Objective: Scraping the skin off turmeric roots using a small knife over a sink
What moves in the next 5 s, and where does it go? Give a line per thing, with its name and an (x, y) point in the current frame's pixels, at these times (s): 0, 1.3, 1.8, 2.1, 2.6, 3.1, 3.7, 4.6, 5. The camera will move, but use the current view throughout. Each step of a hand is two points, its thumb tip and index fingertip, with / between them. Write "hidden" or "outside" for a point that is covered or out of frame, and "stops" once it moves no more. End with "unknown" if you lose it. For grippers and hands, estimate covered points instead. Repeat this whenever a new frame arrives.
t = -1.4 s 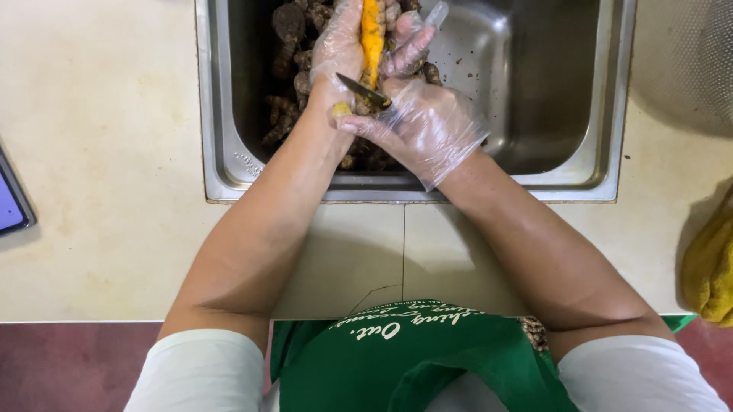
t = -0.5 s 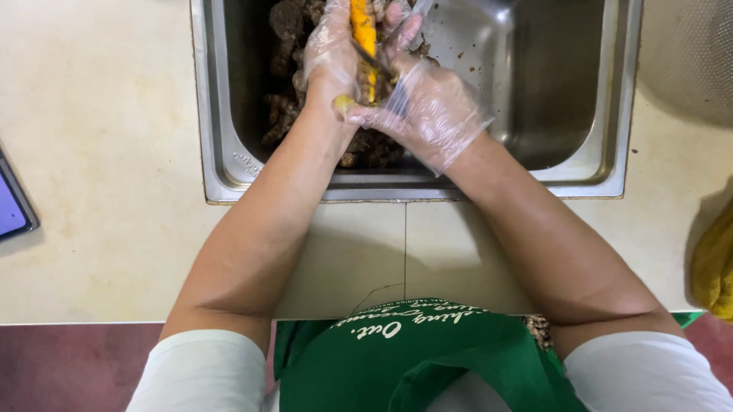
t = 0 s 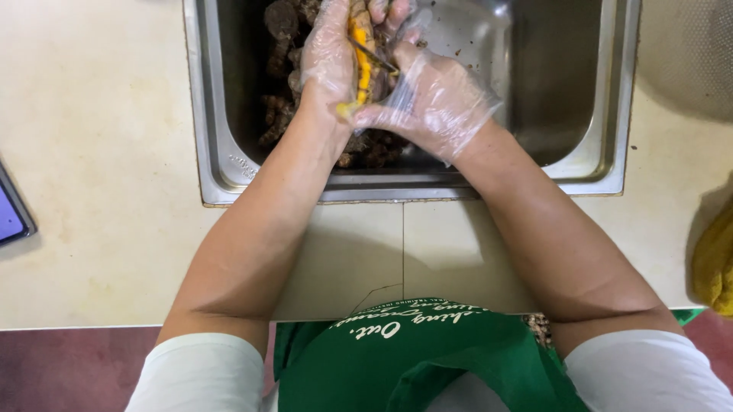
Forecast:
partly peeled turmeric root: (363, 48) (357, 43) (358, 52) (356, 54) (357, 56) (352, 49) (356, 50) (347, 51) (344, 51)
small knife: (389, 69) (376, 102) (375, 61) (386, 67) (385, 80) (380, 96) (383, 85) (369, 103) (364, 115)
left hand: outside/(371, 15) outside outside/(360, 18) outside/(355, 13) outside/(356, 14) outside/(351, 11) outside/(353, 19) outside/(341, 23) outside/(343, 23)
right hand: (352, 120)/(393, 48) (341, 134)/(377, 83) (373, 78)/(386, 46) (376, 77)/(379, 52) (340, 127)/(392, 33) (344, 122)/(377, 72) (338, 122)/(396, 58) (332, 133)/(387, 102) (333, 132)/(380, 110)

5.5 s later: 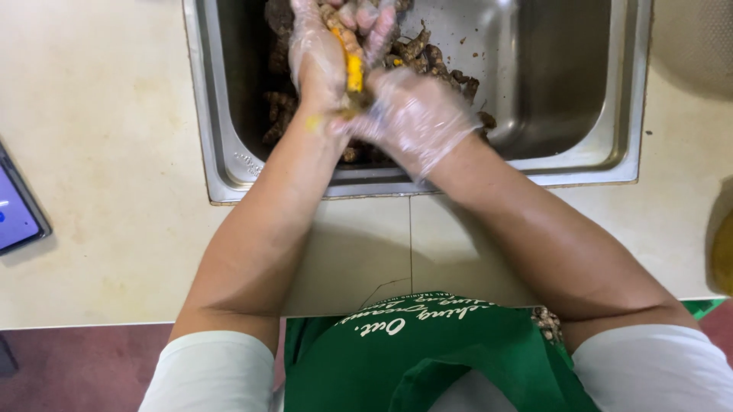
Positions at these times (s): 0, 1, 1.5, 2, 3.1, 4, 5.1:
partly peeled turmeric root: (347, 46) (360, 17) (365, 15) (356, 11) (346, 31) (373, 44) (367, 31)
small knife: (365, 104) (400, 53) (426, 29) (450, 7) hidden (384, 74) (376, 86)
left hand: outside/(340, 2) outside outside outside outside (388, 2)/(404, 3) outside
right hand: (333, 134)/(385, 103) (369, 54)/outside (404, 27)/(421, 6) outside (386, 57)/(380, 67) (357, 111)/(392, 63) (352, 102)/(394, 80)

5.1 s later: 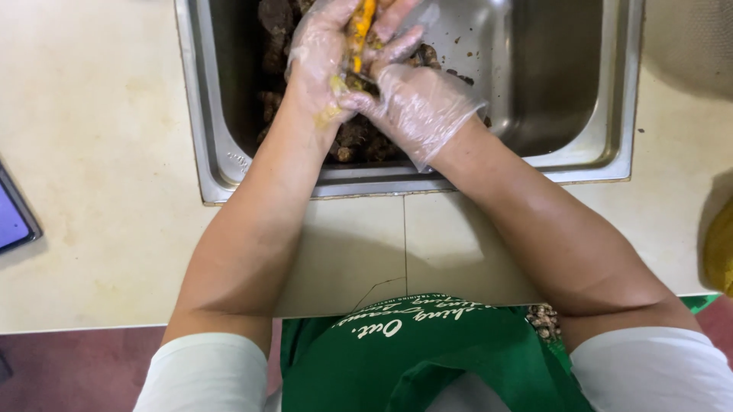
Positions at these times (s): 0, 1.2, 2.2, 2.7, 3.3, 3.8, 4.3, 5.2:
partly peeled turmeric root: (361, 32) (364, 43) (360, 44) (366, 40) (367, 42) (365, 45) (365, 49) (349, 43)
small knife: (370, 87) (368, 101) (373, 76) (377, 68) (378, 70) (374, 79) (373, 85) (390, 16)
left hand: outside outside/(400, 6) outside outside outside/(404, 4) outside/(404, 7) outside/(398, 10) outside
right hand: (347, 103)/(388, 81) (345, 111)/(368, 95) (339, 113)/(375, 60) (340, 117)/(379, 54) (341, 120)/(382, 55) (336, 125)/(371, 50) (342, 121)/(377, 52) (381, 56)/(396, 44)

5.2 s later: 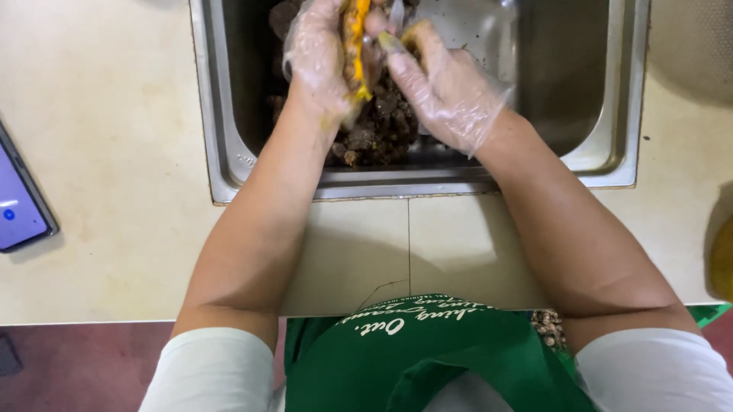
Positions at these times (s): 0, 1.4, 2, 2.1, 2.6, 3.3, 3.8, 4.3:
partly peeled turmeric root: (356, 48) (393, 33) (355, 116) (351, 97) (360, 60) (358, 71) (363, 67) (354, 68)
small knife: (396, 23) (484, 35) (440, 92) (436, 91) (395, 79) (396, 73) (389, 65) (383, 87)
left hand: outside/(370, 0) (393, 18)/(403, 18) (372, 72)/(380, 64) (364, 68)/(366, 49) (366, 100)/(364, 33) (363, 111)/(359, 41) (348, 87)/(354, 50) (342, 76)/(331, 95)
right hand: (387, 61)/(402, 49) outside (443, 51)/(428, 48) (432, 65)/(419, 48) (404, 96)/(417, 94) (415, 90)/(410, 91) (393, 82)/(401, 74) (383, 101)/(389, 97)

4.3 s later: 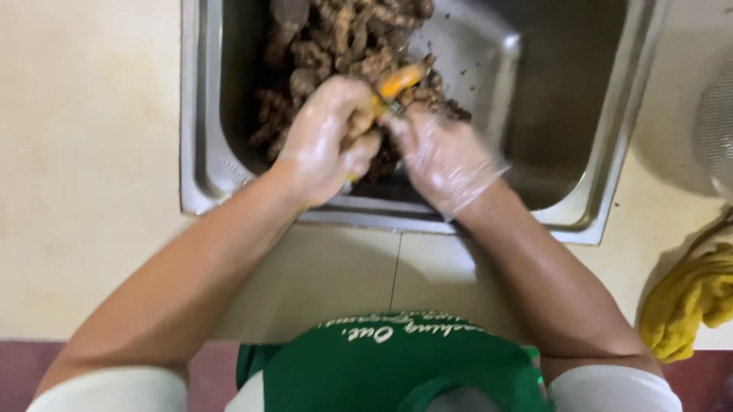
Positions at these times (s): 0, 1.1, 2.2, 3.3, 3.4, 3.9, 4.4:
partly peeled turmeric root: (380, 96) (386, 98) (395, 97) (388, 109) (399, 109) (380, 103) (380, 93)
small knife: (397, 112) (414, 105) (412, 76) (407, 105) (440, 62) (438, 81) (399, 112)
left hand: (366, 101)/(350, 118) (373, 93)/(377, 108) (398, 114)/(402, 89) (392, 133)/(401, 83) (390, 135)/(395, 87) (383, 125)/(385, 100) (394, 128)/(394, 86)
right hand: (397, 128)/(400, 121) (414, 108)/(419, 99) (415, 89)/(418, 119) (411, 110)/(421, 116) (433, 83)/(446, 103) (439, 102)/(445, 108) (408, 123)/(411, 123)

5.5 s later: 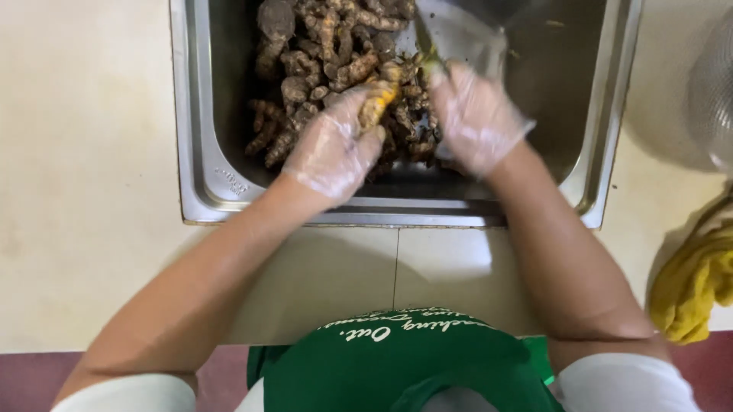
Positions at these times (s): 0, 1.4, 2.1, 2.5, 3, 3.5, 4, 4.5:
partly peeled turmeric root: (379, 98) (377, 93) (370, 76) outside outside outside outside (364, 74)
small knife: (431, 55) (396, 108) (460, 55) (448, 57) (447, 57) (446, 55) (438, 60) (425, 76)
left hand: (382, 126)/(393, 81) (376, 131)/(394, 107) (351, 135)/(352, 56) outside outside outside outside (379, 113)/(379, 73)
right hand: (435, 78)/(438, 94) (399, 121)/(398, 112) (445, 57)/(445, 100) (440, 61)/(435, 90) (439, 64)/(435, 91) (439, 67)/(434, 93) (435, 73)/(429, 96) (429, 86)/(435, 99)

